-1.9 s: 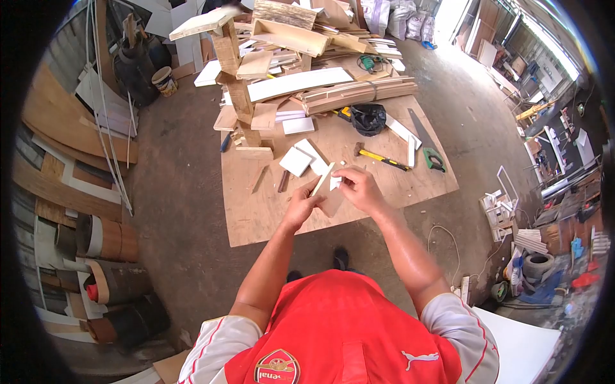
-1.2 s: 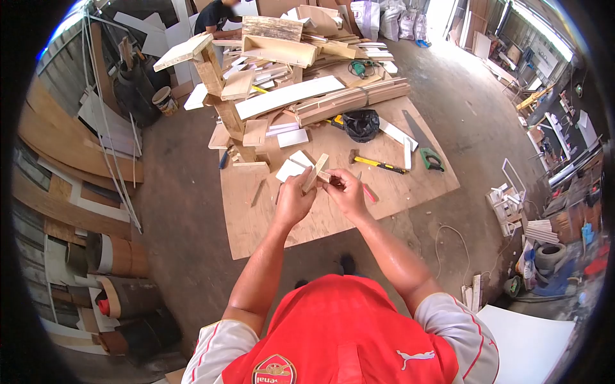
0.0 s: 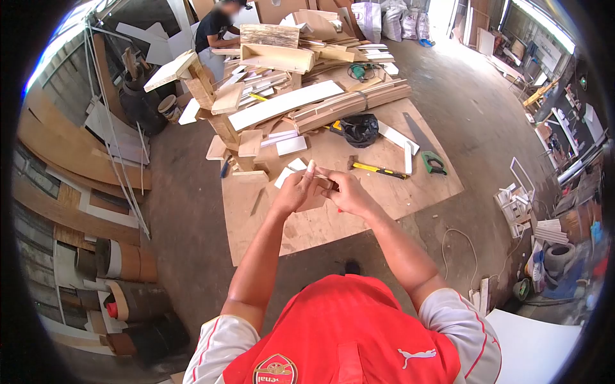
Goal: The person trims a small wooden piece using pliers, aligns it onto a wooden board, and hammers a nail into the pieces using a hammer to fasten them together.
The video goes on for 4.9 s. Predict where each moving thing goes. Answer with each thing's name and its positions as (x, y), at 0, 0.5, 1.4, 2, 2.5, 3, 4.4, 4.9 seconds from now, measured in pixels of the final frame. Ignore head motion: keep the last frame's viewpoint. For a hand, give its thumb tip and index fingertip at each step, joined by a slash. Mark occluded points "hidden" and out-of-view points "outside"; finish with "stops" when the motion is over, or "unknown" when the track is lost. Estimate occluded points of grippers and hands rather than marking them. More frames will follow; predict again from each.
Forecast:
square plywood board: (312, 189) (316, 176) (308, 178) (310, 181) (309, 194) (310, 225) (317, 213) (328, 213)
small wooden block: (324, 181) (328, 179) (320, 181) (320, 183) (318, 191) (319, 222) (319, 203) hidden
left hand: (314, 165)/(311, 166) (308, 159)/(308, 157) (312, 175)/(303, 176) (315, 177)/(304, 181) (311, 187)/(307, 189) (313, 225)/(312, 230) (328, 226)/(312, 209) (324, 198)/(314, 188)
right hand: (321, 193)/(319, 172) (329, 183)/(322, 169) (322, 183)/(325, 172) (325, 190)/(328, 183) (322, 198)/(324, 189) (319, 227)/(323, 218) (321, 209)/(318, 201) (330, 196)/(327, 182)

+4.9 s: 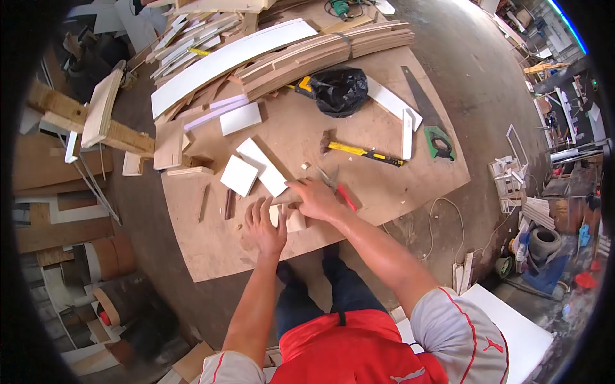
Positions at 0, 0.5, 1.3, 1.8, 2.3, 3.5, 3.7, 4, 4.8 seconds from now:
small metal nail: hidden hidden hidden (335, 94) (325, 107) (301, 170) (304, 199) (294, 224) (286, 217)
left hand: (284, 211)/(269, 198) (334, 122)/(333, 106) (338, 107)/(330, 93) (333, 89)/(332, 93) (321, 99)/(323, 106) (283, 173)/(277, 167) (279, 211)/(268, 194) (285, 220)/(277, 204) (282, 219)/(277, 203)
right hand: (294, 205)/(289, 184) (341, 124)/(341, 118) (336, 88)/(336, 90) (333, 99)/(333, 101) (328, 107)/(325, 109) (303, 176)/(301, 164) (304, 201)/(301, 193) (295, 226)/(295, 220) (288, 217)/(290, 215)

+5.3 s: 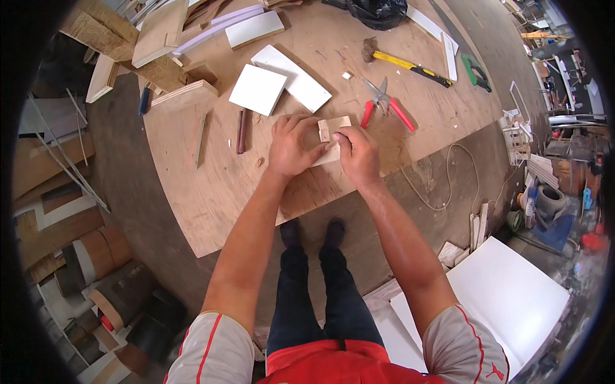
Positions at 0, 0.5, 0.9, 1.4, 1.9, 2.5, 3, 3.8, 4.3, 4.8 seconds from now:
right hand: (338, 134)/(339, 132) (332, 136)/(330, 134) (333, 135)/(331, 132) (335, 137)/(329, 133) (333, 136)/(328, 134) (336, 139)/(329, 136) (334, 138)/(329, 135) (327, 138)/(328, 135) (378, 92)/(387, 80) (405, 79)/(411, 75)

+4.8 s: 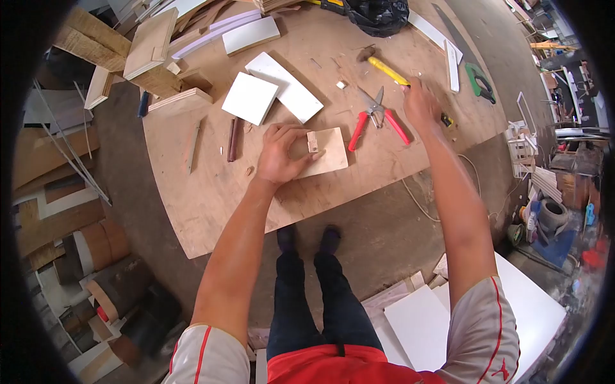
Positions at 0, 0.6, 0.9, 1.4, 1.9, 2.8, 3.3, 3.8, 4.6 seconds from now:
yellow-handled hammer: (400, 80) (350, 177) (351, 179) (350, 180) (338, 178) (344, 187) (338, 185) (352, 191) (338, 186)
left hand: (314, 156)/(307, 134) (313, 155)/(306, 133) (313, 154)/(306, 133) (314, 154)/(306, 133) (312, 156)/(305, 134) (315, 137)/(309, 133) stops
right hand: (403, 89)/(410, 85) (363, 205)/(363, 175) (362, 208)/(364, 178) (358, 211)/(361, 181) (348, 207)/(353, 179) (351, 215)/(357, 189) (347, 212)/(354, 187) (346, 211)/(354, 188) (345, 214)/(350, 189)

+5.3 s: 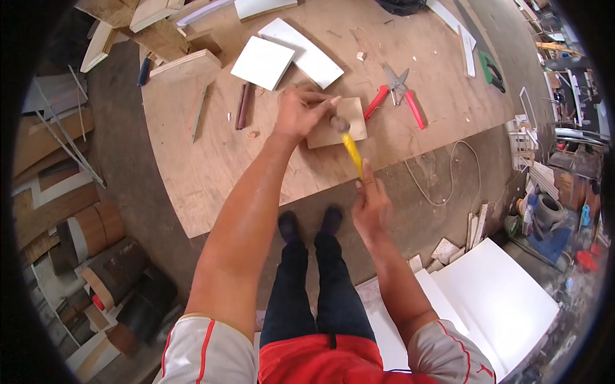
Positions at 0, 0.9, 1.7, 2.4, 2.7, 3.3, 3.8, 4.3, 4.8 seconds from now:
square plywood board: (336, 124) (344, 122) (342, 118) (333, 116) (345, 122) (346, 120) (343, 132) (340, 135) (348, 133)
yellow-handled hammer: (356, 156) (430, 192) (445, 198) (442, 119) (417, 113) (394, 104) (384, 120) (399, 162) (399, 159)
left hand: (337, 105)/(332, 100) (339, 146)/(332, 92) (346, 143)/(321, 106) (303, 113)/(342, 110) (313, 109)/(358, 121) (311, 122)/(323, 119) (316, 103)/(324, 110) (320, 99)/(323, 113) (323, 93)/(328, 111)
right hand: (361, 185)/(366, 160) (429, 216)/(441, 194) (442, 221)/(455, 201) (443, 142)/(452, 128) (407, 130)/(411, 134) (376, 107)/(383, 122) (382, 138)/(384, 136) (409, 188)/(412, 158) (405, 188)/(413, 157)

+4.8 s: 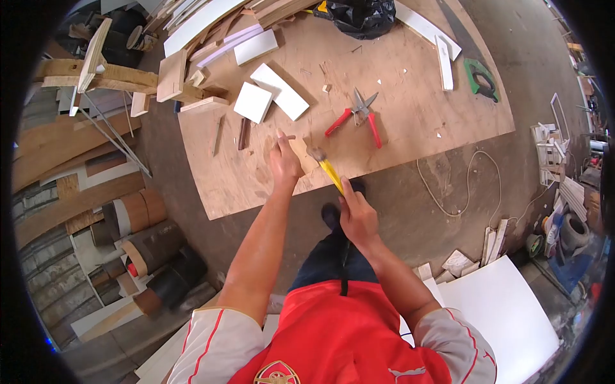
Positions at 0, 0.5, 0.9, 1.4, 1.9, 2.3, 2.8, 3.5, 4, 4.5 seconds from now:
yellow-handled hammer: (333, 177) (334, 176) (338, 172) (330, 174) (337, 170) (333, 175) (353, 164) (336, 176) (340, 174) (365, 151)
right hand: (341, 199)/(343, 175) (341, 197)/(344, 174) (342, 195)/(346, 172) (339, 195)/(343, 172) (340, 189)/(345, 167) (341, 197)/(343, 176) (349, 188)/(353, 169) (343, 195)/(345, 176) (343, 193)/(346, 175) (368, 172)/(375, 149)

